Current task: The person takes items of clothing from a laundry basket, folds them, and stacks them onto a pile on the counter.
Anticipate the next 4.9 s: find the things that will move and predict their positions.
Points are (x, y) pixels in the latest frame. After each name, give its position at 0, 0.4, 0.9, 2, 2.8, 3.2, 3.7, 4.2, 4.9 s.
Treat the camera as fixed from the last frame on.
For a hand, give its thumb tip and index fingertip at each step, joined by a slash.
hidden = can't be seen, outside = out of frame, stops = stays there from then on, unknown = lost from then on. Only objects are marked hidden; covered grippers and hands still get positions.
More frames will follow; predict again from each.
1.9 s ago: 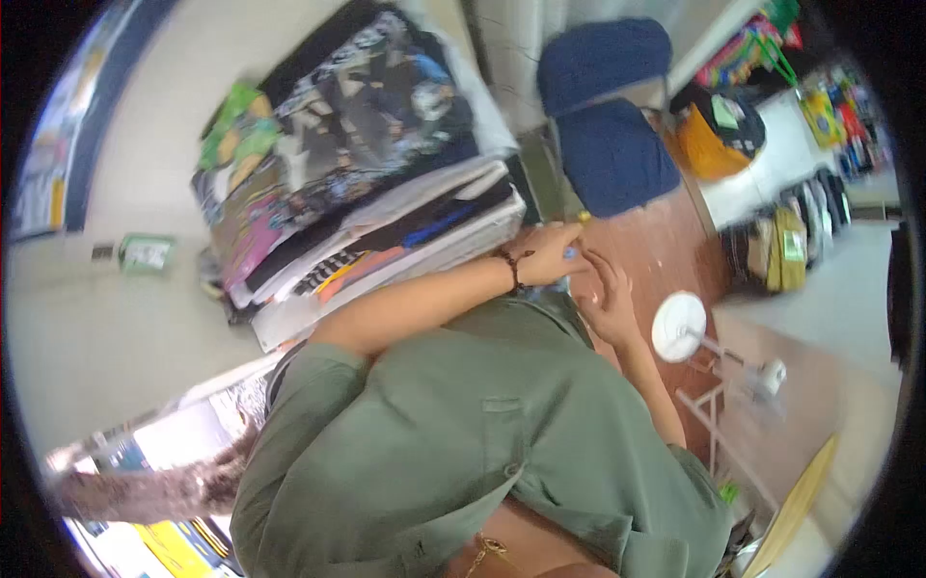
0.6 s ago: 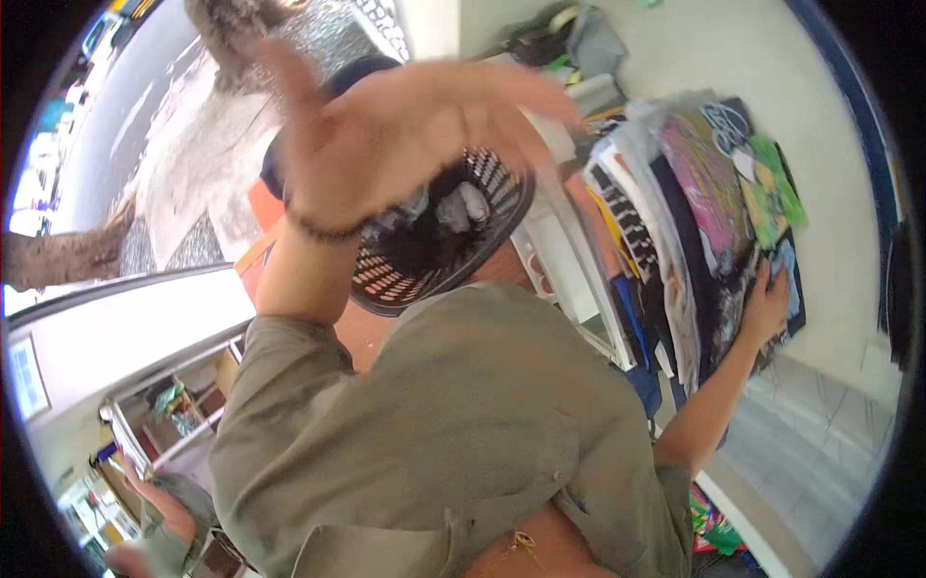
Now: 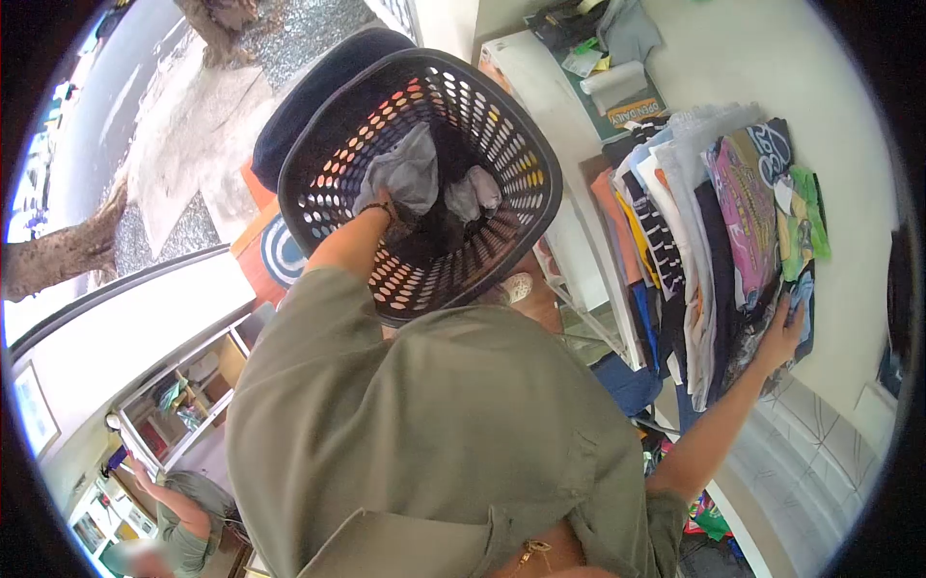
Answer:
blue-gray underwear with lettered waistband: (396, 224) (453, 185) (634, 314) (786, 322) (788, 339) stops
light gray sock: (460, 199) (460, 199) hidden (468, 200) (583, 190) (806, 275) (768, 259) (776, 284) (776, 284)
black boxer briefs: (431, 234) (431, 234) hidden hidden hidden hidden (441, 235) (489, 202) (656, 256)
left hand: (391, 221)/(381, 206) (460, 158)/(434, 162) (580, 308)/(610, 298) (465, 199)/(455, 190) (552, 218)/(580, 177) (547, 267)/(569, 232) (416, 255)/(416, 245) (470, 196)/(484, 193) (636, 241)/(650, 225)
right hand: (787, 295)/(801, 299) (790, 305)/(810, 299) (633, 310)/(660, 262) (776, 304)/(795, 302) (693, 305)/(755, 269) (824, 288)/(846, 272) (776, 263)/(791, 256) (758, 277)/(807, 276) (733, 300)/(754, 258)

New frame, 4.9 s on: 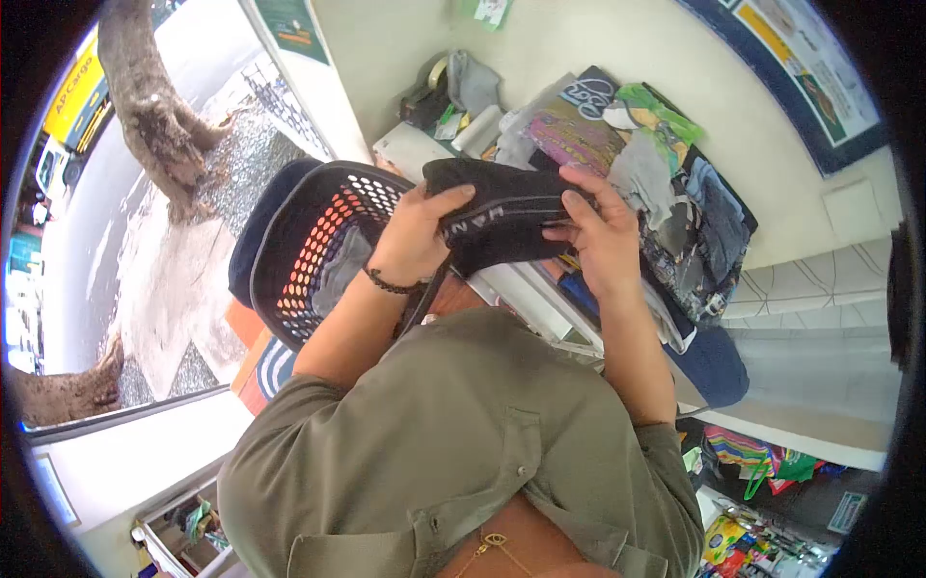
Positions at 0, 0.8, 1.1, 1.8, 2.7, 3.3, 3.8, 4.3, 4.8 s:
black boxer briefs: (499, 214) (651, 146) (645, 146) (637, 146) (608, 134) stops
pinkish white sock: (418, 263) (418, 263) (418, 263) (418, 263) (418, 263) (427, 264) (386, 215) (572, 242) (696, 175)
gray-brown sock: hidden hidden hidden hidden (406, 310) (423, 292) (409, 246) (564, 307) (620, 184)
left hand: (470, 209)/(479, 194) outside unknown
right hand: (564, 197)/(573, 163) (781, 41)/(777, 28) unknown

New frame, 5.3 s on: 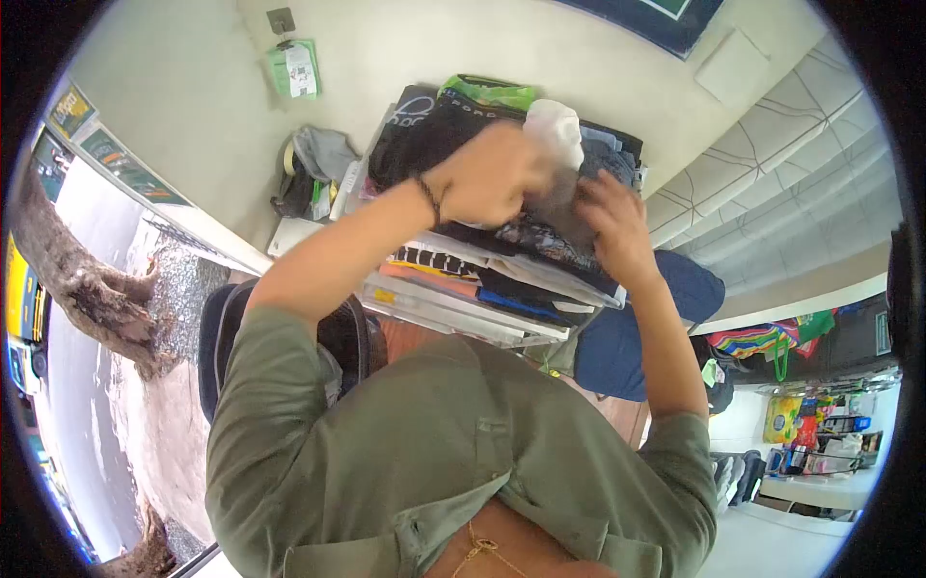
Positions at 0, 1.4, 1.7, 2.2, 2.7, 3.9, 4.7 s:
pale gray striped cloth: hidden (318, 358) (320, 348) (284, 351) (295, 366) (238, 426) (247, 419)
black sock: hidden hidden hidden (332, 330) (364, 215) hidden (401, 149)
white sock: hidden hidden hidden hidden hidden (365, 407) (403, 74)
left hand: (523, 187)/(550, 181) (349, 348)/(334, 338) (316, 327)/(314, 319) (293, 326)/(298, 313) (286, 373)/(286, 353) (245, 420)/(236, 417) (246, 417)/(237, 416)
right hand: (608, 223)/(588, 195) (530, 159)/(525, 132) (527, 160)/(518, 134) (336, 283)/(309, 232) (331, 248)/(324, 200) (362, 402)/(362, 399) (385, 41)/(411, 50)

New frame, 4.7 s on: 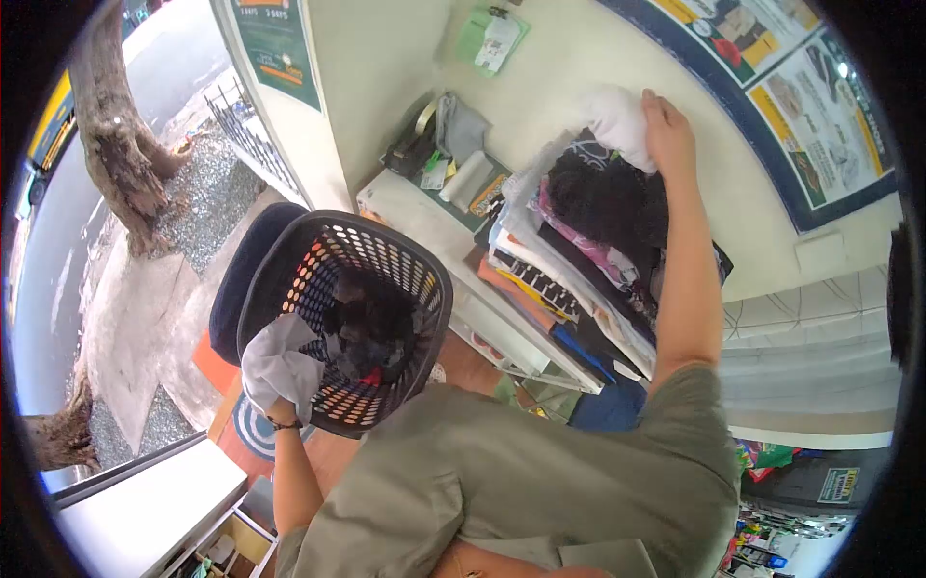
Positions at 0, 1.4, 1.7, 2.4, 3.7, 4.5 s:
pale gray striped cloth: (282, 366) (315, 389) (322, 390) (301, 359) (301, 381) (361, 341)
white sock: (615, 123) (628, 154) stops
gray-brown sock: hidden (345, 336) (352, 328) (607, 137) (619, 198) (619, 198)
navy briefs with gray waistband: hidden hidden hidden hidden (350, 358) (362, 305)
left hand: (276, 361)/(263, 356) (289, 377)/(274, 372) (294, 380)/(281, 377) (287, 358)/(274, 356) (294, 372)/(263, 357) (317, 284)/(334, 283)
right hand: (640, 99)/(641, 114) (348, 332)/(345, 321) (356, 322)/(350, 313) (632, 182)/(613, 143) (366, 356)/(369, 342) (386, 281)/(380, 236)

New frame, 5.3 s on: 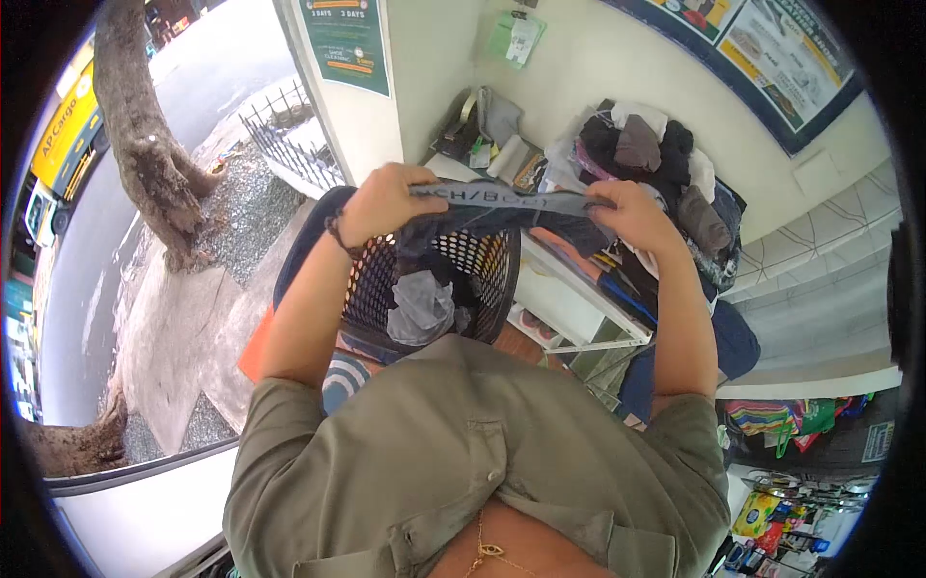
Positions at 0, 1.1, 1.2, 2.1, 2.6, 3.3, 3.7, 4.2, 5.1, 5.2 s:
black plastic laundry basket: (428, 286) (428, 265) (423, 270) (410, 278) (407, 278) (405, 276) (388, 268) (408, 266) (429, 266) (427, 276)
pale gray striped cloth: (421, 308) (421, 308) (421, 308) (412, 310) (461, 198) (442, 215) stops
navy briefs with gray waistband: (503, 211) (742, 133) (705, 184) hidden hidden hidden hidden (687, 190) hidden hidden
dark gray briefs with gray waistband: hidden hidden hidden hidden (368, 301) (397, 327) (379, 271) (459, 269) (705, 202) (705, 202)
left hand: (438, 207)/(434, 191) (414, 310)/(415, 294) (400, 327)/(398, 314) (390, 338)/(389, 327) (394, 341)/(389, 336) (393, 347)/(394, 331) (372, 301)/(341, 268) (455, 269)/(460, 231) (415, 328)/(413, 303) (414, 324)/(410, 305)
right hand: (597, 216)/(585, 197) (741, 167)/(747, 154) (691, 222)/(700, 209) (412, 312)/(410, 313) (502, 115)/(516, 112) (400, 331)/(407, 330) (403, 261)/(384, 257) (475, 288)/(482, 240) (732, 160)/(750, 153) (704, 200)/(711, 177)

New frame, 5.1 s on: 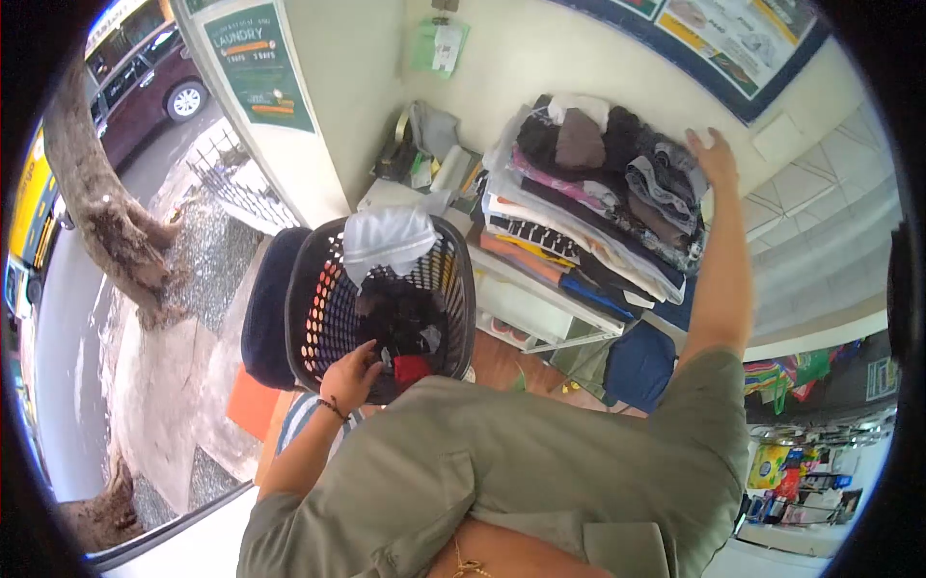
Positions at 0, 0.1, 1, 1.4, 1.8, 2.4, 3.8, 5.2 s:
black plastic laundry basket: (380, 303) (380, 313) (363, 312) (369, 317) (381, 312) (381, 317) (363, 308) (377, 312)
black underwear: hidden hidden (400, 333) (365, 311) (505, 187) (642, 165) hidden (639, 163)
gray-brown sock: hidden hidden hidden hidden hidden hidden (368, 307) (389, 285)
left hand: (378, 367)/(372, 343) (376, 364)/(369, 346) (375, 383)/(373, 371) (378, 384)/(376, 376) (382, 382)/(379, 381) (383, 382)/(381, 379) stops
right hand: (683, 138)/(702, 127) (659, 181)/(663, 157) (404, 335)/(406, 321) (375, 310)/(363, 302) (525, 195)/(524, 156) (622, 144)/(649, 134) (399, 327)/(424, 319) (389, 263)/(380, 251)

